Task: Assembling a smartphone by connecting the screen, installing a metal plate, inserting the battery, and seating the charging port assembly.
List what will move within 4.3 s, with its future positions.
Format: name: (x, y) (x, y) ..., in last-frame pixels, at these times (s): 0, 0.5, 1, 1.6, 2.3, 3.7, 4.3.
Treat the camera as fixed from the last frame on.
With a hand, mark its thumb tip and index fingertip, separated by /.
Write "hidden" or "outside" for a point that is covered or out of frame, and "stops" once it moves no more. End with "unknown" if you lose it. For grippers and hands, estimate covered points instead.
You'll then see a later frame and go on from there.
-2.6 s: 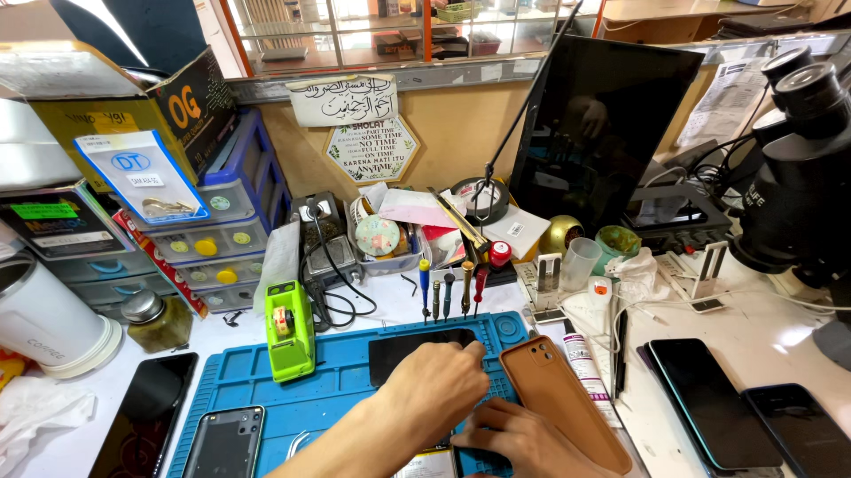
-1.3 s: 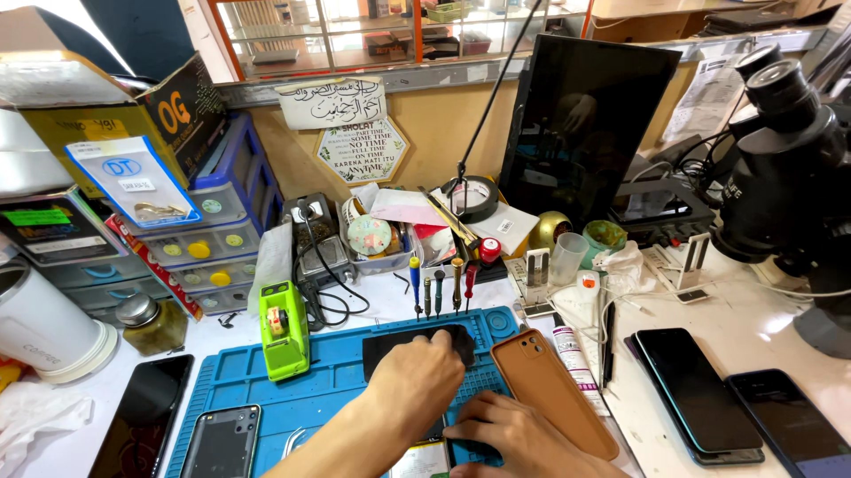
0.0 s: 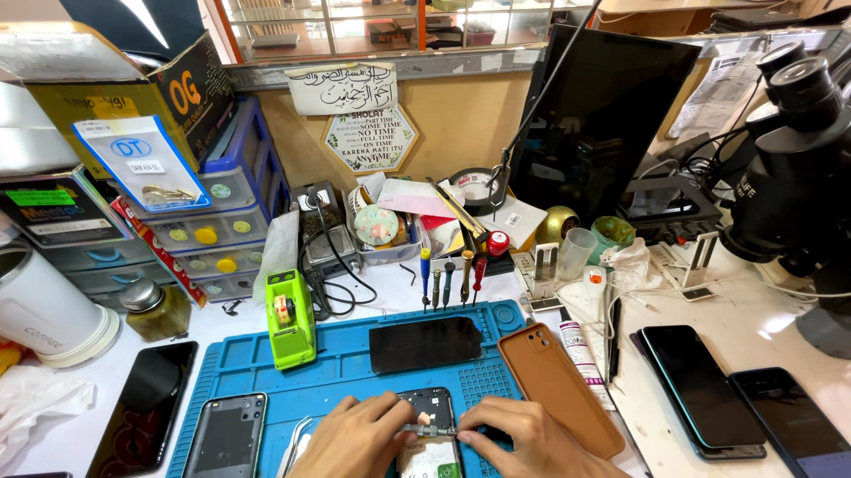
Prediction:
silver precision screwdriver: (423, 430) (416, 428) (397, 384) hidden hidden hidden hidden
left hand: (407, 433)/(409, 426) (407, 433)/(405, 425) (398, 386)/(381, 390) (377, 382)/(408, 380) (451, 387)/(454, 376) (417, 426)/(450, 354) (419, 416)/(443, 365)
right hand: (460, 439)/(458, 429) (454, 448)/(467, 425) (457, 465)/(446, 414) stops

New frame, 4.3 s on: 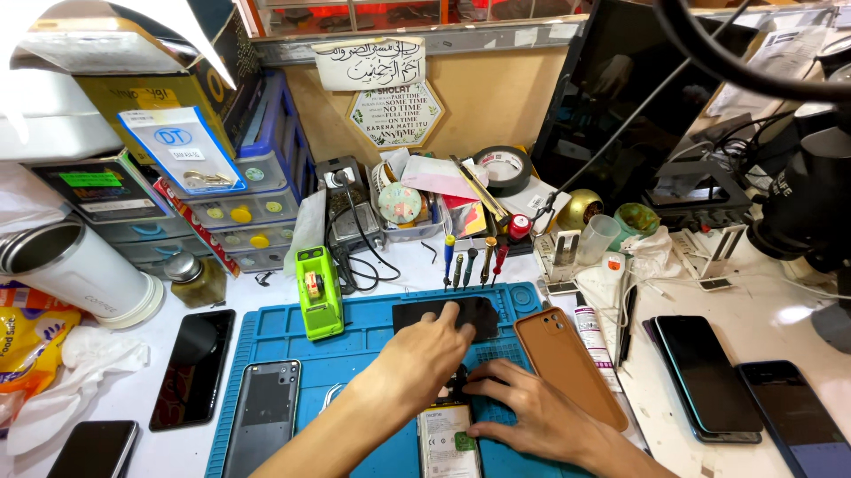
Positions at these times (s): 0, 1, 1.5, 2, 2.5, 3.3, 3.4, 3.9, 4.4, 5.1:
silver precision screwdriver: hidden (417, 384) (422, 397) (395, 360) hidden hidden hidden hidden hidden hidden
left hand: (435, 387)/(458, 342) (413, 390)/(412, 385) (424, 406)/(420, 398) (393, 366)/(384, 366) (372, 370)/(405, 363) (437, 392)/(437, 345) (433, 378)/(438, 340) (438, 395)/(447, 335) (433, 390)/(450, 337) (435, 390)/(446, 348)
right hand: (468, 432)/(462, 393) (469, 398)/(467, 383) (461, 407)/(466, 403) (464, 416)/(458, 383) stops

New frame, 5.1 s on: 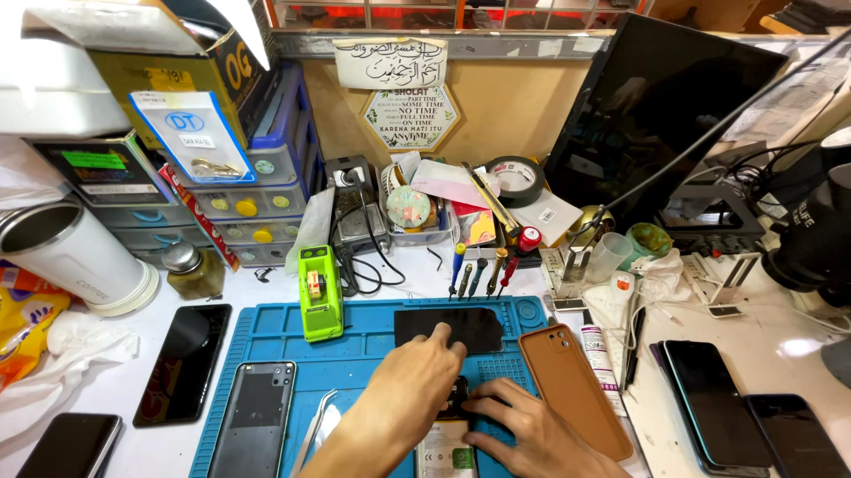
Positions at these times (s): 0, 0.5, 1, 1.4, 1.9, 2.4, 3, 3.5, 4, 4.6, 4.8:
silver precision screwdriver: hidden hidden hidden hidden hidden hidden hidden (407, 371) (400, 384) (414, 395) (429, 400)
left hand: (437, 404)/(451, 362) (443, 367)/(431, 364) (445, 370)/(435, 363) (411, 368)/(435, 371) (409, 373)/(437, 369) (446, 369)/(442, 362) (405, 376)/(418, 366) (401, 371)/(386, 373) (403, 386)/(389, 385) (409, 405)/(401, 387) (430, 407)/(413, 391)
right hand: (466, 437)/(462, 408) (470, 439)/(467, 411) (479, 436)/(480, 409) (483, 433)/(482, 411) (484, 433)/(481, 415) (482, 433)/(478, 413) (470, 425)/(464, 407) (465, 423)/(461, 410) unknown

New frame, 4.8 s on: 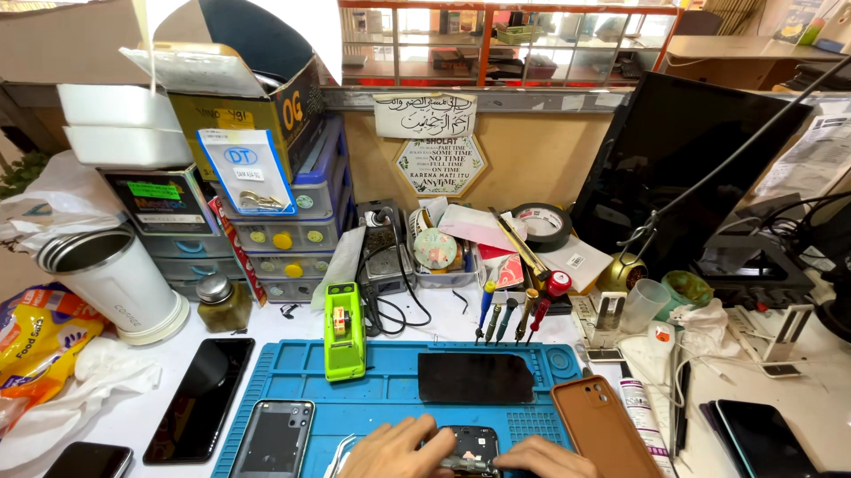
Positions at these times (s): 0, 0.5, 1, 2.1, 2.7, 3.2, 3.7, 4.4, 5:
silver precision screwdriver: (455, 463) hidden hidden (413, 432) hidden hidden hidden hidden hidden
left hand: (456, 471)/(438, 452) (486, 476)/(443, 468) (515, 466)/(447, 474) (414, 435)/(394, 432) (456, 405)/(456, 417) (415, 421)/(434, 420) (449, 406)/(456, 412) (462, 415)/(456, 408) (430, 432)/(458, 411)
right hand: (495, 477)/(486, 466) (499, 477)/(493, 472) (510, 464)/(505, 466) outside/(479, 443) outside/(494, 440) stops

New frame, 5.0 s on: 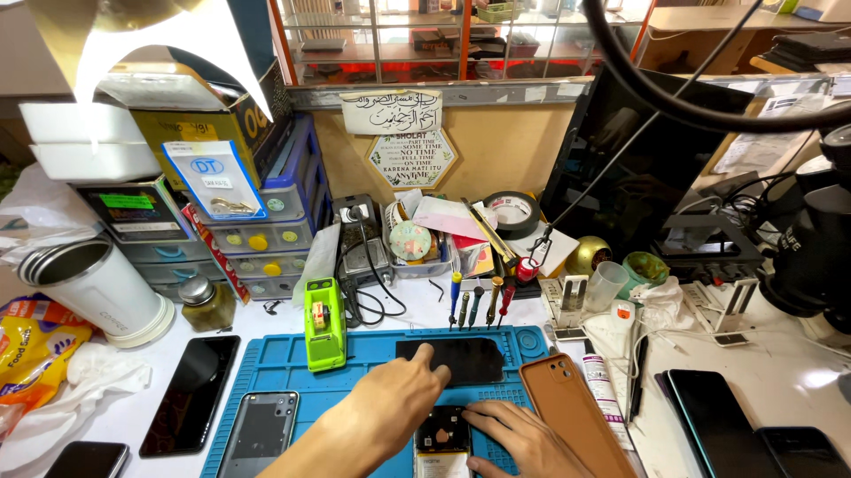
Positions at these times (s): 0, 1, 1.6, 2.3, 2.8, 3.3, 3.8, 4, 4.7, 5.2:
silver precision screwdriver: hidden hidden hidden hidden hidden hidden hidden hidden (388, 419) (387, 437)
left hand: (404, 410)/(430, 390) (387, 416)/(421, 401) (413, 408)/(415, 390) (401, 416)/(418, 401) (387, 414)/(413, 406) (390, 405)/(408, 402) (384, 407)/(411, 398) (385, 401)/(406, 402) (388, 428)/(379, 422) (380, 443)/(376, 441)
right hand: (467, 457)/(461, 413) (468, 461)/(460, 417) (461, 477)/(457, 413) outside/(460, 422) outside/(458, 423) outside/(457, 425) outside/(457, 424) outside/(456, 422) (459, 458)/(456, 407) outside/(453, 424)

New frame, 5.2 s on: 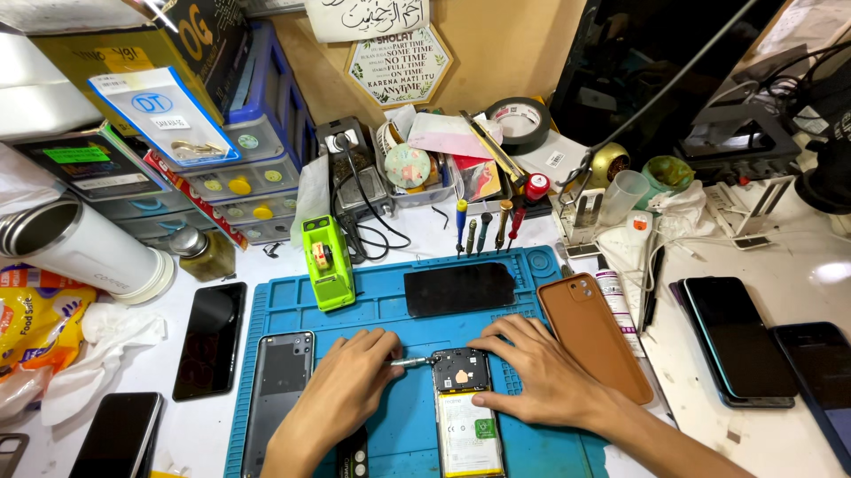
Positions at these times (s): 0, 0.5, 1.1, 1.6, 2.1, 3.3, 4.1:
silver precision screwdriver: (404, 362) (399, 350) (450, 373) (452, 376) (397, 346) (388, 362) (388, 362)
left hand: (398, 368)/(393, 368) (397, 359)/(397, 356) (440, 384)/(434, 377) (445, 386)/(440, 378) (392, 353)/(379, 358) (454, 387)/(441, 373) (441, 385)/(445, 363)
right hand: (474, 403)/(468, 346) (477, 395)/(469, 345) (481, 384)/(476, 372) (478, 385)/(480, 377) (482, 400)/(473, 328) (478, 382)/(482, 346) (473, 385)/(480, 353)

